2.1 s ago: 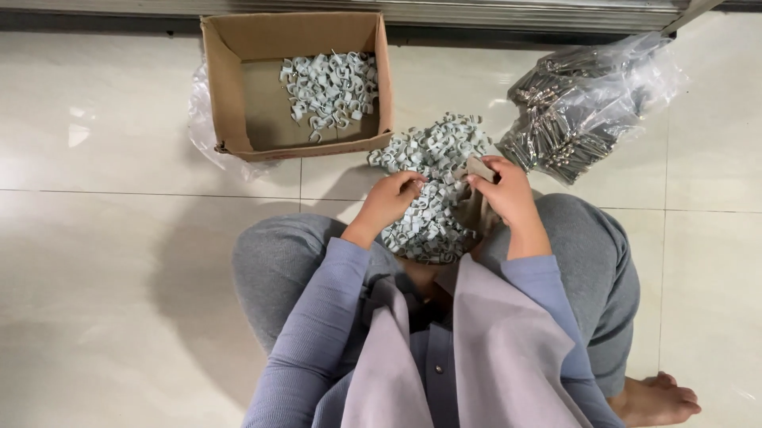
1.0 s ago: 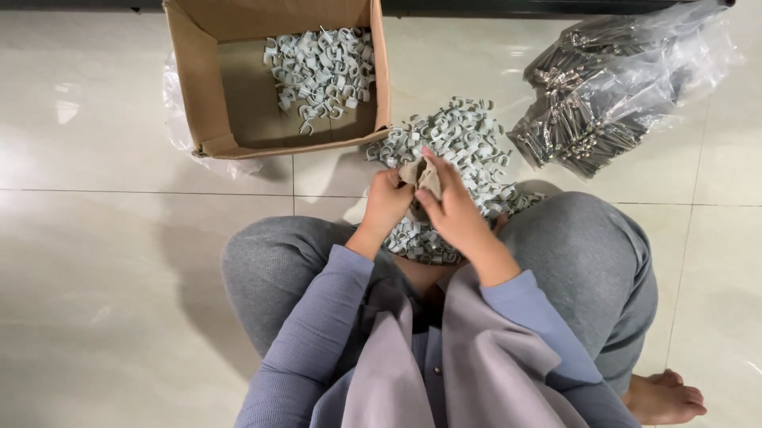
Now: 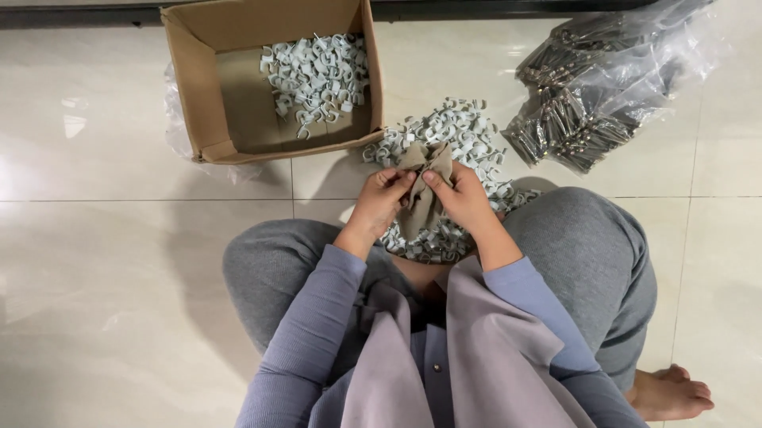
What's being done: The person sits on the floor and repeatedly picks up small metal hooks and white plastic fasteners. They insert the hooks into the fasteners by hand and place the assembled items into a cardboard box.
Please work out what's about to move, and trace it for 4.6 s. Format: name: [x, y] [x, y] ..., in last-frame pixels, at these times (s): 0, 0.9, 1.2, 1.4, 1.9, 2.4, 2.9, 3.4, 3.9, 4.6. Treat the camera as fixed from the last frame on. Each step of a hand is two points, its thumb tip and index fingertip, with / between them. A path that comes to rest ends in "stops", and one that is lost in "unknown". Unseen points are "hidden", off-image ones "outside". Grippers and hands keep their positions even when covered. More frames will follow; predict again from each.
beige cloth: [423, 188] [417, 172] [428, 171] [486, 159] [497, 148] [476, 150] [417, 163] [423, 180] [429, 171] [429, 176]
white plastic cable clip: [418, 174] [411, 174] [426, 171] [395, 157] hidden hidden hidden hidden hidden hidden
left hand: [419, 172]/[418, 174] [412, 171]/[414, 174] [423, 169]/[424, 169] [389, 155]/[395, 151] [392, 172]/[388, 164] [399, 174]/[397, 173] [415, 166]/[420, 170] [417, 166]/[420, 173] [410, 160]/[418, 161] [411, 159]/[414, 165]
right hand: [425, 173]/[427, 178] [417, 172]/[420, 174] [438, 160]/[434, 176] [501, 136]/[504, 143] [530, 132]/[520, 122] [493, 148]/[491, 135] [419, 171]/[418, 147] [430, 163]/[426, 161] [426, 159]/[426, 165] [430, 159]/[427, 155]

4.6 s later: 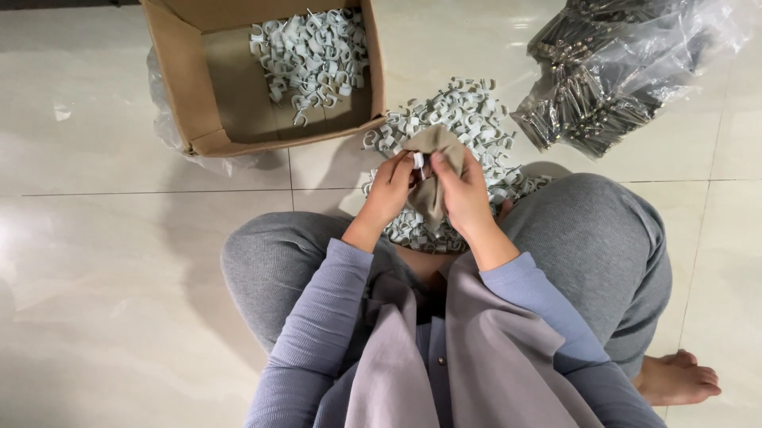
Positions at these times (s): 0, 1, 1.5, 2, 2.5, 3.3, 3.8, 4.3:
beige cloth: [433, 169] [435, 181] [431, 192] [418, 146] [417, 160] [430, 166] [436, 175] [451, 162]
white plastic cable clip: [418, 160] [411, 176] [408, 180] [394, 170] [380, 160] [410, 160] [410, 153] [409, 145]
left hand: [414, 151]/[417, 156] [405, 163]/[404, 180] [401, 167]/[405, 191] [398, 164]/[413, 181] [386, 141]/[392, 172] [415, 167]/[404, 183] [405, 150]/[411, 179] [393, 147]/[405, 170]
right hand: [434, 152]/[432, 147] [420, 194]/[420, 162] [418, 196]/[415, 176] [429, 180]/[404, 161] [432, 180]/[407, 157] [417, 172]/[421, 159] [425, 165]/[433, 127] [466, 140]/[479, 121]

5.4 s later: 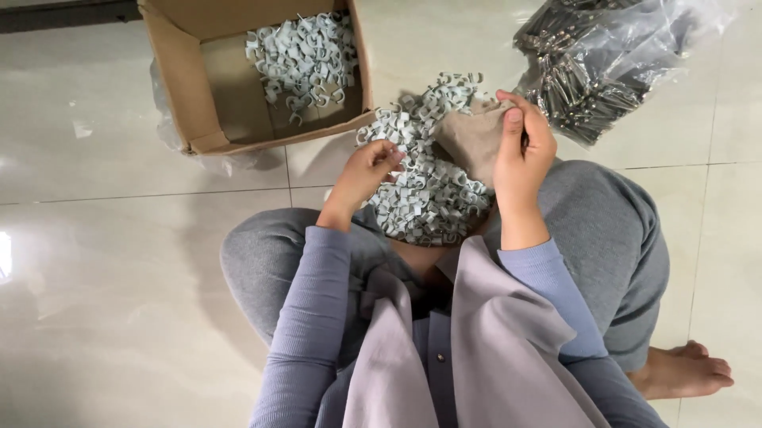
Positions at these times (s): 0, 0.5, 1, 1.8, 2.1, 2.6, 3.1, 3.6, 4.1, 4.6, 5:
beige cloth: [475, 139] [434, 155] [416, 160] [414, 156] [427, 126] [406, 173] [416, 174] [417, 144] [436, 150] [465, 123] [460, 130]
left hand: [399, 154]/[398, 153] [417, 168]/[411, 136] [411, 167]/[403, 126] [397, 163]/[410, 154] [402, 150]/[411, 159] [390, 150]/[407, 143] [397, 150]/[410, 152] [400, 152]/[397, 167] [386, 147]/[390, 145] [366, 170]/[361, 171] [364, 176]/[365, 182]
right hand: [513, 109]/[497, 96] [440, 134]/[428, 125] [413, 162]/[414, 144] [418, 154]/[427, 139] [447, 126]/[450, 118] [413, 150]/[402, 134] [428, 146]/[423, 135] [409, 149]/[399, 130] [457, 111]/[452, 114] [486, 116]/[486, 100] [478, 113]/[480, 100]

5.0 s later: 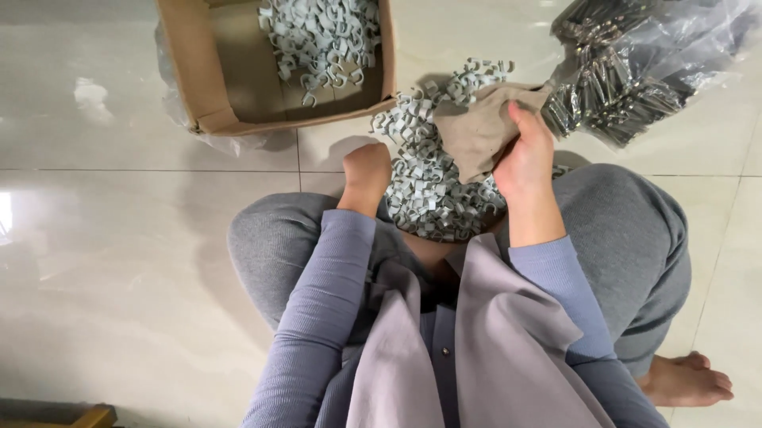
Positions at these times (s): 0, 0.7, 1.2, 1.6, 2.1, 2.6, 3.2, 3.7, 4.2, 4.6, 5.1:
beige cloth: [487, 126] [469, 147] [443, 163] [447, 163] [457, 151] [452, 142] [444, 151] [433, 151] [435, 154] [433, 144] [438, 136]
white plastic cable clip: hidden hidden [431, 143] [434, 148] [420, 128] [443, 130] [447, 137] [422, 143] [423, 144] [418, 138] [407, 144]
left hand: [378, 165]/[379, 172] [389, 180]/[390, 179] [424, 149]/[426, 128] [441, 159]/[433, 138] [425, 137]/[425, 121] [438, 153]/[442, 130] [436, 149]/[444, 133] [423, 138]/[424, 157] [411, 132]/[422, 150] [407, 129]/[417, 153] [397, 127]/[400, 154]
right hand: [510, 109]/[511, 94] [479, 121]/[496, 103] [460, 134]/[435, 123] [444, 138]/[440, 140] [473, 118]/[461, 119] [448, 136]/[463, 111] [449, 131]/[447, 109] [421, 152]/[434, 122] [433, 145]/[437, 111] [431, 151]/[441, 124] [430, 154]/[418, 157]

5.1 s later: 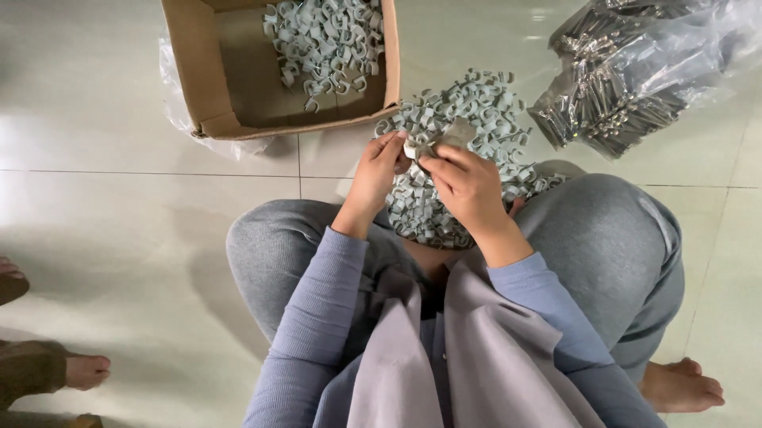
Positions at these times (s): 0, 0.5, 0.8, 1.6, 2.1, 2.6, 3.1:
beige cloth: [443, 141] [442, 152] [454, 164] [486, 136] [501, 149] [440, 180] [439, 148]
white plastic cable clip: [411, 149] [421, 147] [431, 147] hidden hidden hidden hidden
white plastic cable clip: hidden hidden hidden hidden hidden [435, 168] [442, 153]
left hand: [401, 132]/[404, 159] [410, 131]/[408, 162] [419, 138]/[413, 170] [390, 180]/[379, 181] [410, 170]/[407, 163] [436, 167]/[429, 156] [450, 160]/[444, 186]
right hand: [435, 159]/[422, 161] [442, 158]/[434, 151] [453, 152]/[445, 145] [504, 144]/[533, 98] [518, 131]/[525, 129] [444, 155]/[443, 141] [453, 143]/[459, 140]

